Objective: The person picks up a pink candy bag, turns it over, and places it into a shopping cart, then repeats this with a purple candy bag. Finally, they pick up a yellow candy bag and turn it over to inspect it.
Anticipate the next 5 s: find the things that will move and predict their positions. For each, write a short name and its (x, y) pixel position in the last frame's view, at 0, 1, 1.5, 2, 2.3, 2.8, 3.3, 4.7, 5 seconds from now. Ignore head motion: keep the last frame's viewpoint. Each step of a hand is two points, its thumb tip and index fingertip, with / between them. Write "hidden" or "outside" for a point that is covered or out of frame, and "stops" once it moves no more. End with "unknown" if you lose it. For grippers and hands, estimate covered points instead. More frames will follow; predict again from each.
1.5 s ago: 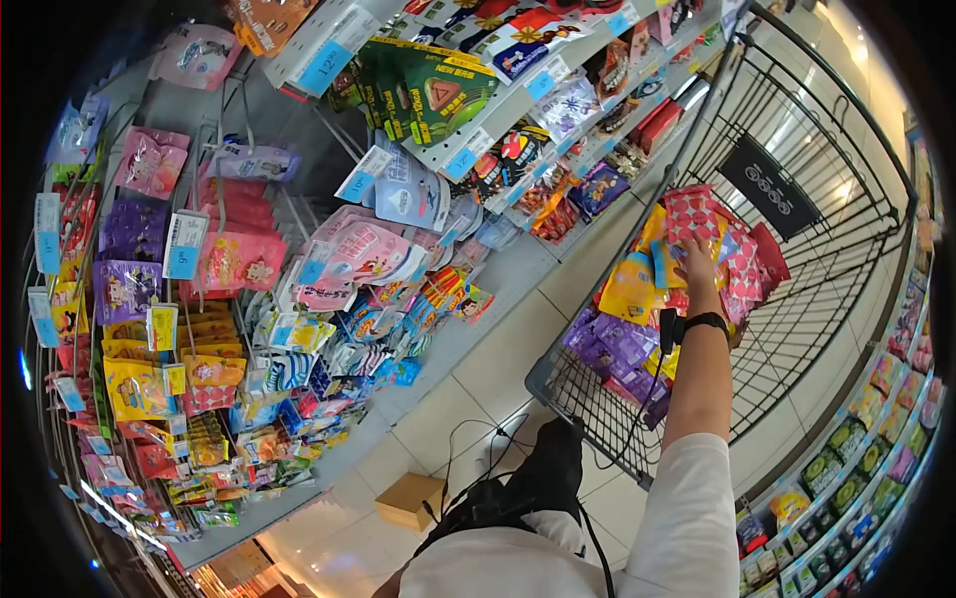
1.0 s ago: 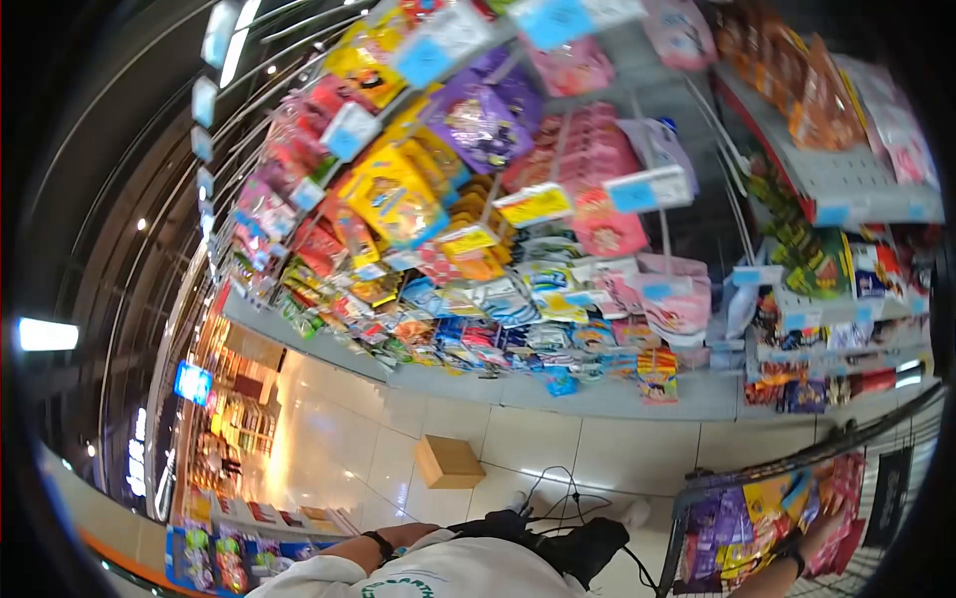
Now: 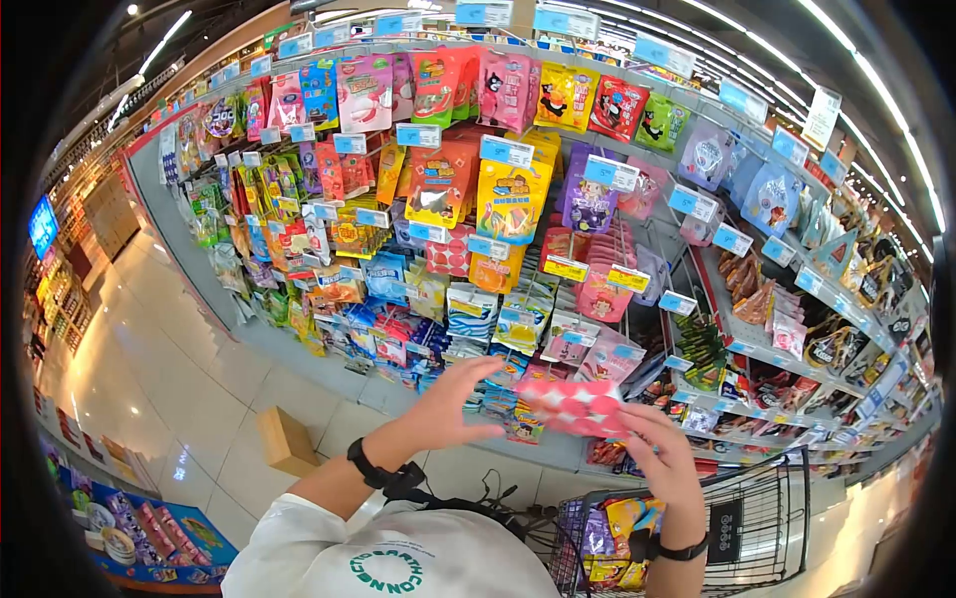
pink polka-dot candy bag: (572, 407) (405, 297) (430, 280) (430, 273) (436, 263) (446, 257) stops
left hand: (500, 423)/(504, 368) (380, 310)/(384, 311) (408, 289)/(412, 290) (413, 279)/(419, 280) (417, 267)/(421, 267) (419, 261)/(420, 255) (418, 331)/(421, 328) (377, 485)/(364, 485) (402, 478)/(392, 477)
right hand: (634, 440)/(627, 417) (635, 475)/(637, 469) outside outside/(495, 596) (470, 595)/(465, 594) outside/(457, 597) (585, 588)/(580, 584) (660, 571)/(658, 567) (679, 572)/(685, 575)

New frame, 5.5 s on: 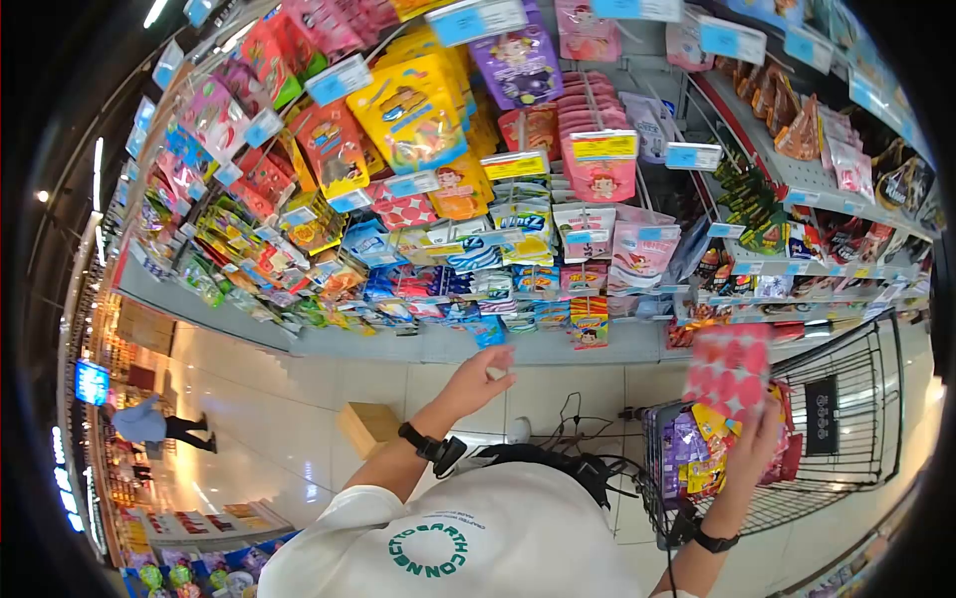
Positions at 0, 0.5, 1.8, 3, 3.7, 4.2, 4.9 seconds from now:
pink polka-dot candy bag: (727, 371) (418, 372) (378, 231) (404, 210) stops
pink polka-dot candy bag: hidden hidden hidden (765, 471) (776, 453) (777, 449) (783, 446)
left hand: (511, 378)/(509, 355) (413, 400)/(427, 381) (367, 245)/(376, 242) (387, 250)/(380, 245) (398, 435)/(399, 424) (425, 453)/(420, 452) (433, 430)/(432, 429)
right hand: (752, 409)/(758, 393) (446, 339)/(450, 346) (634, 523)/(628, 522) (709, 495)/(703, 493) (774, 458)/(771, 459) (769, 455)/(767, 451) (795, 446)/(790, 449)

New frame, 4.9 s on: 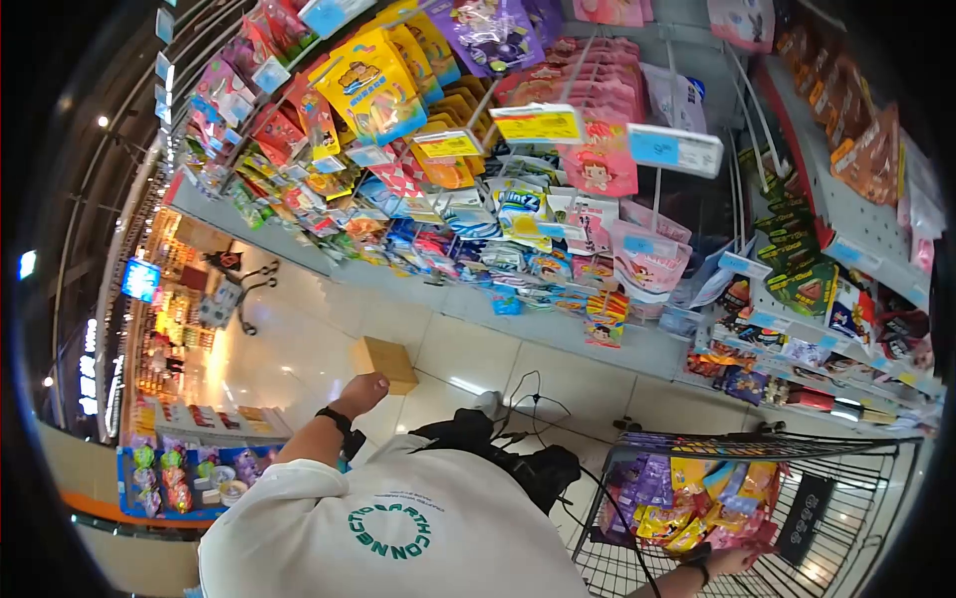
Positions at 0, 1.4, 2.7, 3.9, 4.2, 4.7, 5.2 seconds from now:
pink polka-dot candy bag: (742, 538) (331, 217) (394, 179) (392, 171) stops
pink polka-dot candy bag: hidden hidden hidden (733, 533) (733, 533) (754, 516) (782, 535)
left hand: (383, 387)/(385, 386) (324, 243)/(335, 246) (376, 185)/(380, 192) (383, 217)/(381, 196) (376, 326)/(380, 311) (335, 412)/(332, 401) (384, 408)/(387, 402)
right hand: (754, 544)/(750, 543) (306, 268)/(320, 257) (512, 555)/(515, 544) (668, 578)/(661, 574) (757, 548)/(757, 544) (764, 500)/(764, 504) (775, 548)/(782, 533)

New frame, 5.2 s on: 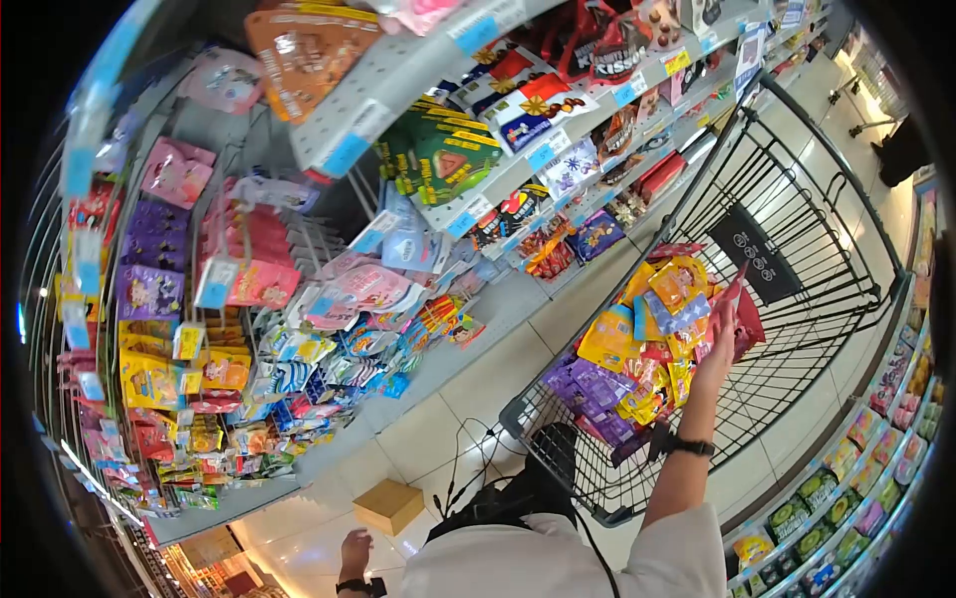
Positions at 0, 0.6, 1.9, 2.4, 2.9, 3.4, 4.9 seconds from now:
pink polka-dot candy bag: (727, 306) outside (260, 534) (217, 437) (221, 432) (215, 444) (218, 404)
left hand: (367, 538)/(366, 533) outside/(312, 577) (298, 582)/(299, 575) outside (406, 594)/(414, 591) outside/(431, 595) outside/(439, 597)
right hand: (733, 325)/(728, 304) outside (280, 554)/(281, 534) (225, 448)/(234, 435) (228, 448)/(239, 438) (222, 457)/(230, 447) (222, 424)/(235, 410)

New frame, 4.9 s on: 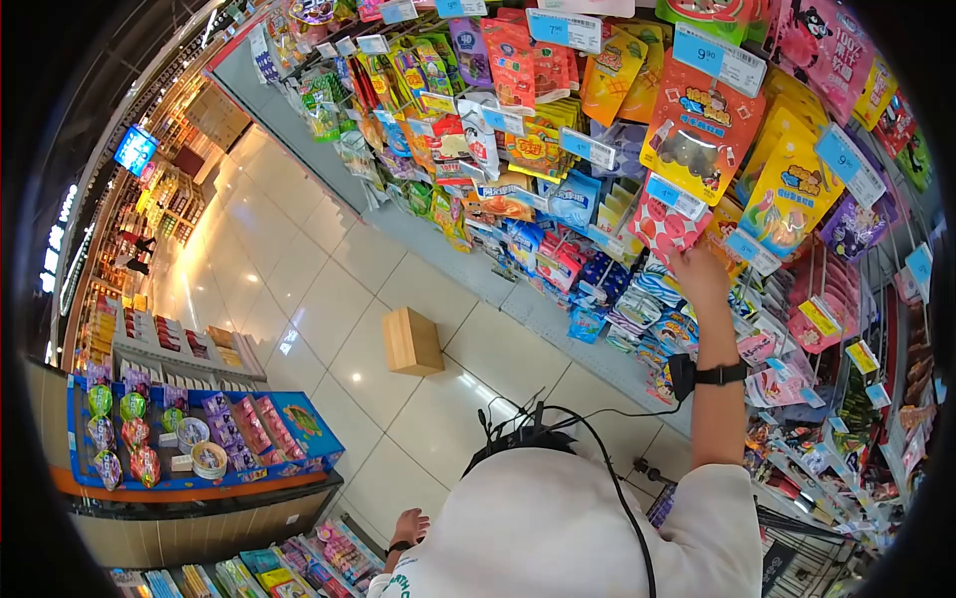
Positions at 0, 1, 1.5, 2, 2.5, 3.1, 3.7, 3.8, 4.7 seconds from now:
pink polka-dot candy bag: hidden hidden hidden hidden hidden hidden (766, 538) (765, 536) outside
left hand: (421, 511)/(421, 509) (423, 452)/(425, 453) (421, 376)/(422, 382) (503, 350)/(501, 353) (625, 466)/(623, 461) (731, 567)/(733, 563) (752, 543)/(759, 540) (749, 545)/(758, 540) outside
right hand: (668, 249)/(685, 268) (650, 206)/(663, 192) (683, 310)/(691, 311) (540, 578)/(541, 583) outside outside outside outside outside

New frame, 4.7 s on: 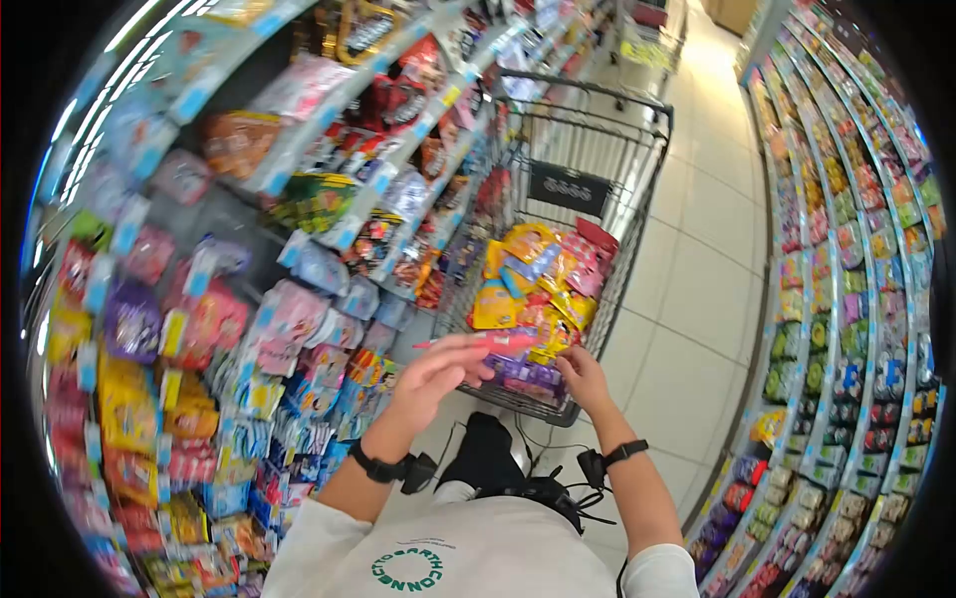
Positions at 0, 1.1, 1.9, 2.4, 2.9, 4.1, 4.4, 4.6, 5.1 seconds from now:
pink polka-dot candy bag: (481, 344) (303, 553) (204, 488) (200, 482) (199, 470) stops
left hand: (461, 372)/(484, 355) (260, 561)/(258, 552) (178, 491)/(182, 487) (177, 484)/(178, 480) (177, 473)/(174, 471) (315, 563)/(318, 563) (336, 592)/(340, 593) outside outside
right hand: (559, 363)/(561, 359) (297, 559)/(303, 549) (236, 538)/(238, 525) (307, 570)/(310, 543) (414, 576)/(415, 553) (534, 325)/(533, 332) (519, 369)/(525, 373) (515, 370)/(526, 365) (515, 355)/(519, 355)

